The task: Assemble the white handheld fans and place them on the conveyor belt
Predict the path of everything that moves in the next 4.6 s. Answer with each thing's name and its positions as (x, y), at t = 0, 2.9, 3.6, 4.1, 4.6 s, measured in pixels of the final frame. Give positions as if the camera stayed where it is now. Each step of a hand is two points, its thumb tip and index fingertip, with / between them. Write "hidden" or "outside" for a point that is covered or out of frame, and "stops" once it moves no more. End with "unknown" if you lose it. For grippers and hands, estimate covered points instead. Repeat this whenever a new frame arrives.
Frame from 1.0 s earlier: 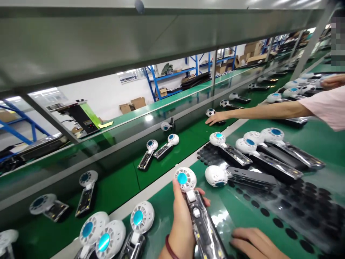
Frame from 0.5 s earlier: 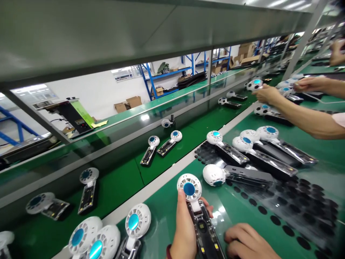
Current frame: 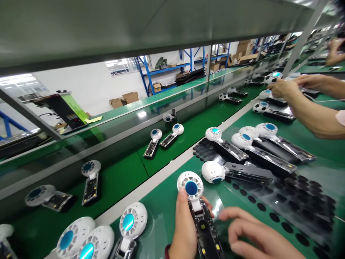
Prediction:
white handheld fan with blue center: (198, 214) (151, 131) stops
white handheld fan with blue center: (91, 181) (134, 150) (146, 158) (188, 192) (193, 195)
white handheld fan with blue center: (153, 143) (180, 125) (194, 147) (195, 151) (195, 151)
left hand: (180, 186)/(204, 201) (148, 155)/(145, 153) (166, 166)/(159, 160) (201, 192)/(188, 190) (183, 193)/(189, 190)

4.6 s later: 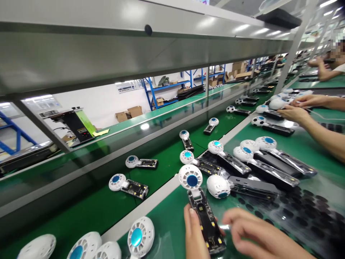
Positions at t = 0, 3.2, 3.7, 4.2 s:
white handheld fan with blue center: (199, 206) (147, 164) stops
white handheld fan with blue center: (128, 186) (170, 152) (214, 214) (216, 214)
left hand: (190, 206)/(196, 204) (177, 149)/(174, 150) (216, 215)/(201, 209) (201, 217)/(197, 209)

